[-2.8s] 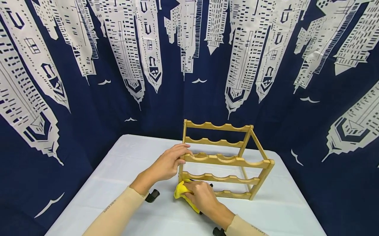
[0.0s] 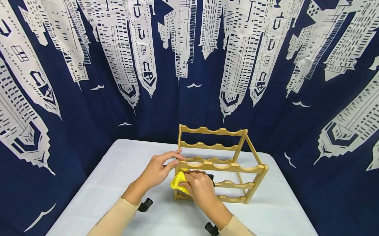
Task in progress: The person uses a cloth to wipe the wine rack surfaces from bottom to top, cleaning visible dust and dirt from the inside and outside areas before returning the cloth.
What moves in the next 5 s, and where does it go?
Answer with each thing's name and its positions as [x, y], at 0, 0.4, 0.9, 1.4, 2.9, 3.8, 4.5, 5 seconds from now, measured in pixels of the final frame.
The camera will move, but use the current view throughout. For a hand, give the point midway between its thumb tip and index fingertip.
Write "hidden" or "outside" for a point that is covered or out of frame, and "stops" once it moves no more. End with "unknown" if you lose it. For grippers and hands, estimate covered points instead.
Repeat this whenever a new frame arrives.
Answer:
yellow cleaning cloth: [181, 182] [184, 182] [192, 180] [209, 181] [226, 181] [183, 182] [198, 158] [185, 164]
right hand: [185, 181] [189, 182] [197, 182] [213, 183] [230, 182] [186, 179] [206, 157] [188, 163]

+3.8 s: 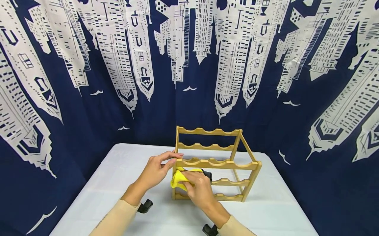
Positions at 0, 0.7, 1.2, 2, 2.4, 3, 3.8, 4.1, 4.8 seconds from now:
yellow cleaning cloth: [181, 180] [195, 155] [182, 162] [213, 165] [218, 164] [242, 162] [253, 188] [249, 200] [259, 190]
right hand: [184, 177] [201, 153] [185, 161] [216, 163] [224, 163] [248, 164] [260, 183] [252, 195] [262, 186]

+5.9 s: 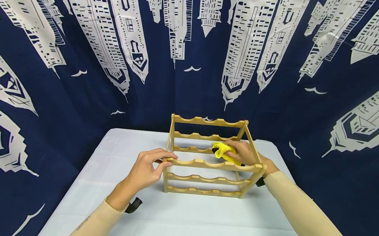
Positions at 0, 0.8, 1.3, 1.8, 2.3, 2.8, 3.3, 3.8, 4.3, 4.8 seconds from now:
yellow cleaning cloth: [224, 152] [204, 155] [198, 154] [209, 154] [205, 151] [198, 142] [216, 142] [215, 140] [200, 134] [200, 127]
right hand: [226, 150] [205, 151] [203, 155] [215, 155] [212, 152] [205, 143] [224, 143] [222, 142] [207, 135] [207, 128]

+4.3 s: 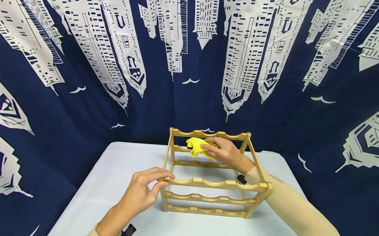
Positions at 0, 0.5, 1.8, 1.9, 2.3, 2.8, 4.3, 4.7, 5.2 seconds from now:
yellow cleaning cloth: [198, 147] [199, 140] [226, 153] [228, 157] [240, 170] [258, 183] [269, 201] [263, 202] [249, 201]
wooden wine rack: [210, 174] [210, 174] [211, 178] [211, 178] [211, 179] [210, 184] [200, 183] [192, 181] [187, 183]
left hand: [177, 180] [177, 180] [177, 182] [177, 181] [177, 181] [205, 184] [212, 181] [191, 178] [216, 199]
right hand: [206, 149] [207, 141] [234, 147] [235, 149] [248, 166] [269, 178] [280, 195] [273, 196] [261, 194]

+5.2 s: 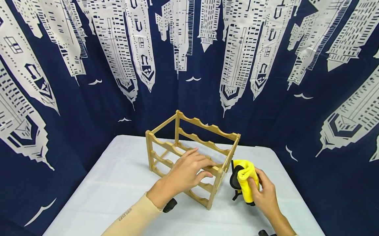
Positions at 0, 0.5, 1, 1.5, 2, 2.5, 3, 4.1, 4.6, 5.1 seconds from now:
yellow cleaning cloth: [244, 179] [241, 179] [232, 182] [208, 185] [203, 188] [198, 190] [196, 203] [208, 186] [223, 186] [206, 184]
wooden wine rack: [193, 158] [194, 157] [199, 155] [200, 155] [200, 154] [200, 153] [201, 155] [201, 156] [205, 157] [210, 157]
left hand: [217, 170] [212, 168] [199, 166] [198, 168] [199, 168] [200, 168] [201, 170] [203, 172] [201, 173] [195, 168]
right hand: [253, 173] [249, 173] [239, 176] [213, 177] [207, 179] [199, 182] [198, 200] [211, 181] [228, 184] [212, 181]

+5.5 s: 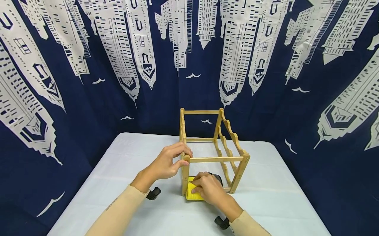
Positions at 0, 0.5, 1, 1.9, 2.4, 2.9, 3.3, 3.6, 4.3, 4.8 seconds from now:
yellow cleaning cloth: [195, 189] [197, 186] [212, 185] [195, 187] [196, 188] [210, 172] [224, 152] [211, 155] [197, 162] [197, 162]
right hand: [195, 187] [194, 192] [215, 190] [195, 190] [199, 188] [219, 170] [239, 151] [220, 152] [203, 162] [201, 162]

